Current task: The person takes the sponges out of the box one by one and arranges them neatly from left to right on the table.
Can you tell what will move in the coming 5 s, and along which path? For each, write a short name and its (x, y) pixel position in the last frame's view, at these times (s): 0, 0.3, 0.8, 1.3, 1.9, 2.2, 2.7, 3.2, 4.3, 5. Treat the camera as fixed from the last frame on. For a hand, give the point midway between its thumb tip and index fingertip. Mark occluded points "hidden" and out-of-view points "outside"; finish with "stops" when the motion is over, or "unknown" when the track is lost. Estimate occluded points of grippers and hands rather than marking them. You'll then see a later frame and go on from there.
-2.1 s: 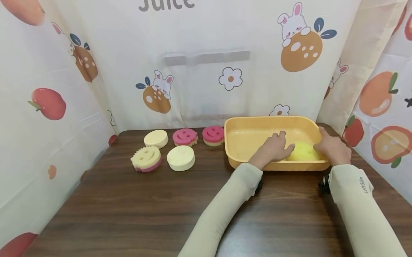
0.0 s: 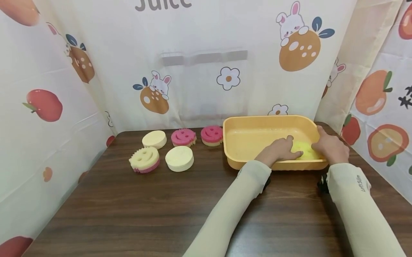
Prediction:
left hand: (300, 145) (300, 147) (299, 148) (299, 147) (298, 146) (297, 145) (297, 142) (296, 142) (293, 140) (292, 138)

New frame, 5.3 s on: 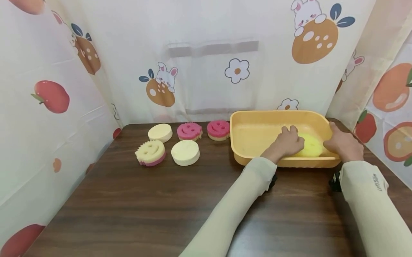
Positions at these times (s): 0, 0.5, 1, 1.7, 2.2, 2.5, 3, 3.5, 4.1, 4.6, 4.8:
bright yellow smiley sponge: (308, 146) (306, 142) (304, 142) (294, 138) (286, 135) (284, 132) (278, 130) (264, 125) (251, 123) (245, 124) (240, 123)
left hand: (301, 134) (299, 129) (297, 128) (288, 127) (278, 124) (276, 121) (271, 119) (257, 115) (244, 113) (237, 114) (234, 114)

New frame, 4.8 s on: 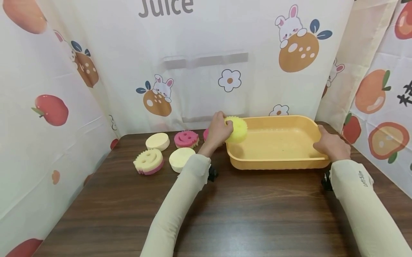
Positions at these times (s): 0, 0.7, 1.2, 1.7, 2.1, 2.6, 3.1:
bright yellow smiley sponge: (235, 129) (224, 131) (218, 135) (213, 139) (213, 145) (214, 149) (214, 153)
left hand: (228, 120) (218, 122) (213, 125) (209, 128) (209, 133) (211, 137) (213, 142)

